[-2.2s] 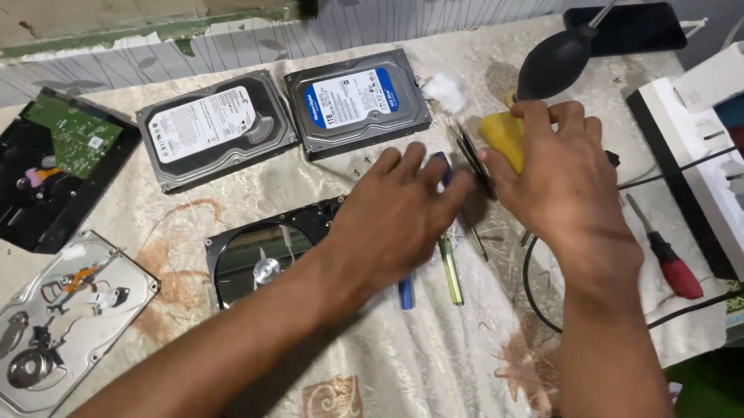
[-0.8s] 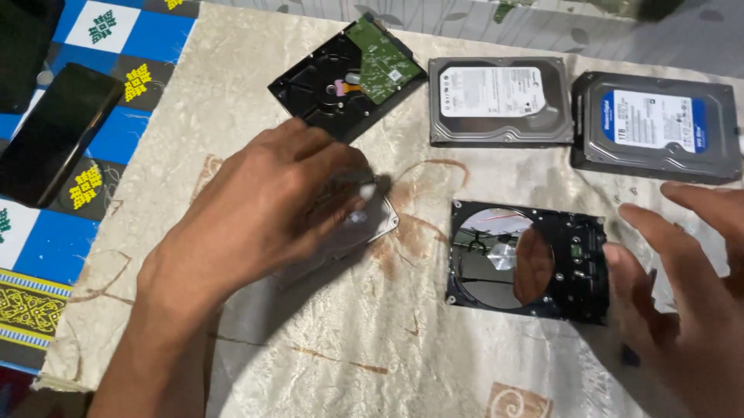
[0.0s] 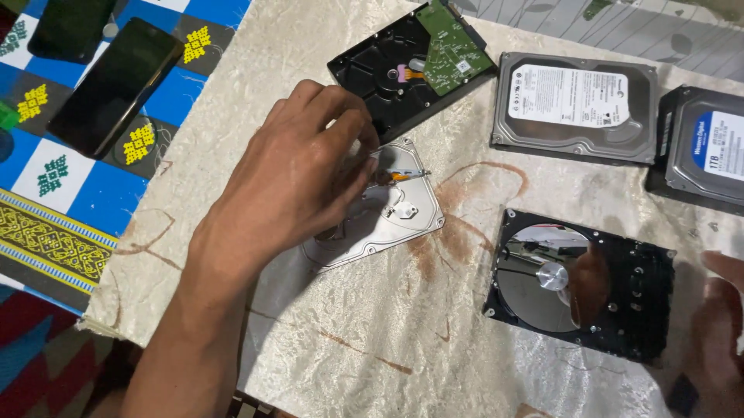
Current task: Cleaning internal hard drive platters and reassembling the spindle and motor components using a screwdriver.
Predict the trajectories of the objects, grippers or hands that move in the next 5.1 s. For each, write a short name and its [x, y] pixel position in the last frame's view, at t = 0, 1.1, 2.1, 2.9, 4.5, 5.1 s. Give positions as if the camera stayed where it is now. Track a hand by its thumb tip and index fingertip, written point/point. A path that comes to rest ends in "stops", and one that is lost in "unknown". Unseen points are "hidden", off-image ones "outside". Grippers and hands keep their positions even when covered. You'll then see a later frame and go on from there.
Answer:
round metal spindle clamp: hidden hidden hidden hidden [326, 223] [423, 258]
left hand: [375, 157]/[366, 145] [417, 211]/[436, 165] [421, 218]/[439, 166] [421, 218]/[440, 166] [332, 236]/[330, 190] [364, 239]/[380, 195]
right hand: [725, 302]/[705, 257] [585, 291]/[586, 274] [598, 310]/[567, 275] [605, 338]/[549, 289] unknown

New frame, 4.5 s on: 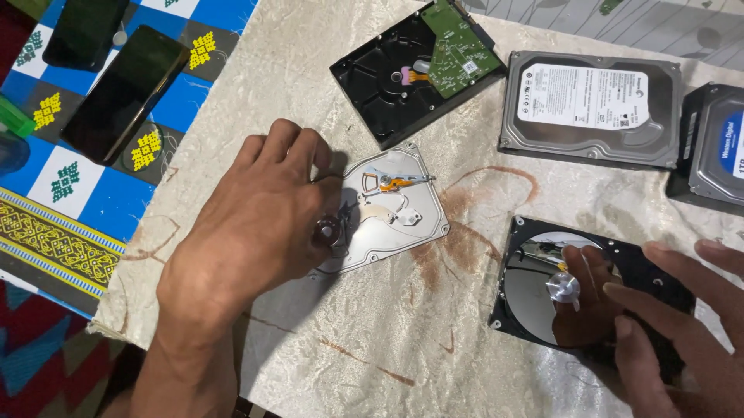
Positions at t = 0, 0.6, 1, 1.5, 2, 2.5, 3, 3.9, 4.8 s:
round metal spindle clamp: [327, 230] [427, 271] [555, 324] [654, 371] [628, 326] [629, 325] [625, 324] [579, 294] [569, 293]
left hand: [333, 244]/[330, 197] [358, 252]/[375, 206] [534, 338]/[574, 312] [629, 374]/[639, 358] [622, 329]/[602, 339] [624, 324]/[606, 333] [611, 309]/[592, 322] [561, 242]/[572, 220] [557, 270]/[562, 258]

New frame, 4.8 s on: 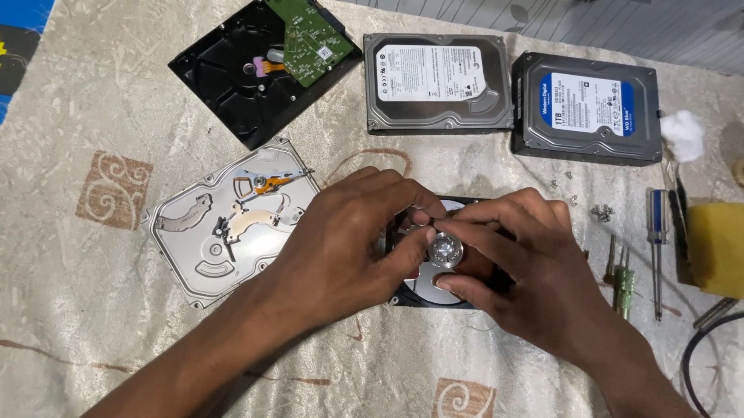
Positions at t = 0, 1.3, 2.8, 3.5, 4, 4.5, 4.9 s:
round metal spindle clamp: [445, 250] [447, 250] [452, 247] [449, 250] [449, 248] [448, 255] [476, 249]
left hand: [427, 232]/[430, 219] [430, 231]/[435, 224] [450, 274]/[466, 221] [442, 275]/[464, 221] [425, 240]/[428, 192] [425, 230]/[424, 191] [465, 260]/[469, 249]
right hand: [439, 286]/[440, 229] [442, 274]/[442, 232] [514, 247]/[519, 215] [490, 248]/[495, 218] [490, 246]/[489, 219] [441, 275]/[453, 236] [467, 259]/[497, 224]

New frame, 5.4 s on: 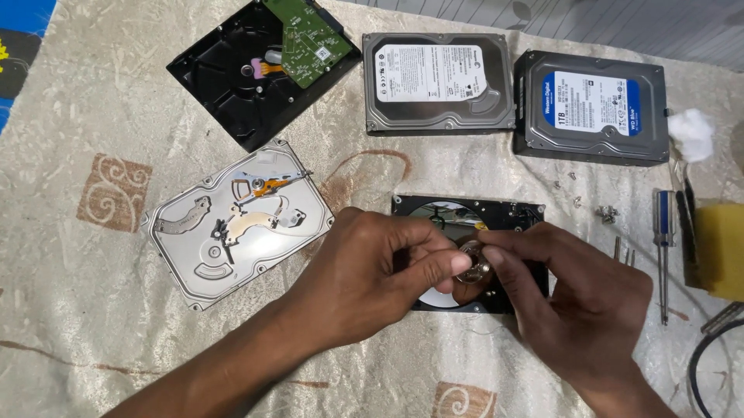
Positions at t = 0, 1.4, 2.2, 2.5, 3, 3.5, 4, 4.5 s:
round metal spindle clamp: [471, 262] [464, 247] [495, 249] [484, 237] [466, 217] [481, 242] [478, 243] [484, 258]
yellow sponge: [720, 247] [720, 247] [720, 247] [720, 247] [720, 247] [736, 230] outside [528, 310]
left hand: [468, 262]/[460, 279] [455, 246]/[441, 274] [489, 282]/[490, 211] [502, 280]/[504, 239] [462, 249]/[471, 193] [472, 262]/[490, 214] [465, 260]/[492, 215] [482, 283]/[495, 233]
right hand: [489, 249]/[488, 235] [496, 284]/[505, 250] [516, 252]/[514, 240] [482, 266]/[485, 261] [710, 223]/outside [684, 222]/outside [728, 208]/[709, 272] [514, 287]/[495, 267]

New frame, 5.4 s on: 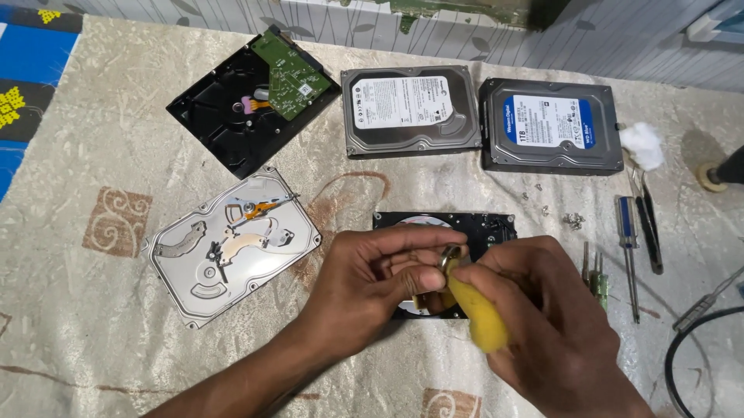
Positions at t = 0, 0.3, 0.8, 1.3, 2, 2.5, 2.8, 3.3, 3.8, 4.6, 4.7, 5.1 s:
round metal spindle clamp: [451, 260] [451, 269] [458, 276] [462, 280] [464, 274] [469, 295] [467, 268] [457, 266] [431, 231] [431, 264] stops
yellow sponge: [479, 310] [483, 302] [506, 295] [512, 304] [521, 292] [513, 291] [538, 317] [501, 327] [485, 316] [546, 269] stops
left hand: [448, 278]/[461, 241] [450, 285]/[462, 245] [455, 291]/[467, 249] [459, 299]/[475, 258] [459, 290]/[460, 264] [463, 308]/[460, 286] [455, 284]/[482, 255] [444, 287]/[468, 256] [429, 255]/[445, 216] [419, 291]/[448, 229] [416, 295]/[448, 234] [440, 287]/[428, 239]
right hand: [471, 295]/[466, 264] [469, 285]/[473, 251] [488, 273]/[492, 258] [481, 279]/[496, 266] [468, 288]/[481, 272] [471, 301]/[475, 281] [522, 323]/[532, 259] [490, 328]/[462, 286] [468, 329]/[468, 279] [539, 301]/[538, 226] [533, 310]/[536, 230] [539, 295]/[533, 232]

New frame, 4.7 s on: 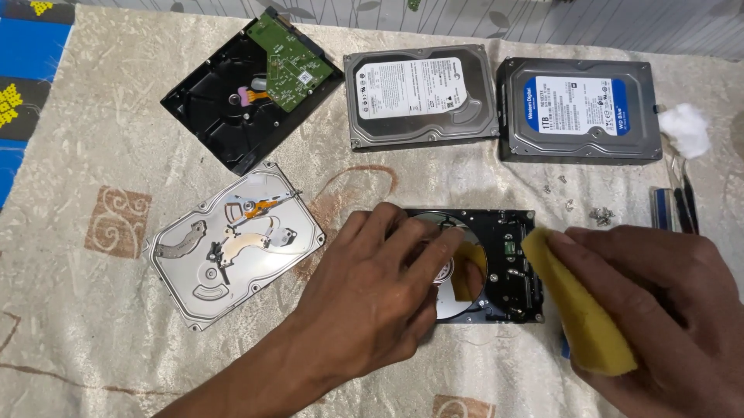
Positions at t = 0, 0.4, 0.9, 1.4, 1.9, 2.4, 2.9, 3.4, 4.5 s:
left hand: [426, 300]/[461, 236] [452, 293]/[439, 242] [456, 288]/[423, 243] [455, 283]/[422, 245] [448, 285]/[433, 245] [448, 292]/[441, 236] [449, 281]/[431, 251] [446, 282]/[436, 247] [444, 287]/[442, 248]
right hand: [557, 325]/[562, 236] [564, 307]/[558, 237] [555, 314]/[555, 236] [553, 315]/[550, 238] [551, 317]/[551, 242] [552, 313]/[550, 243] [555, 306]/[547, 241] [554, 324]/[554, 243] [544, 323]/[550, 239]

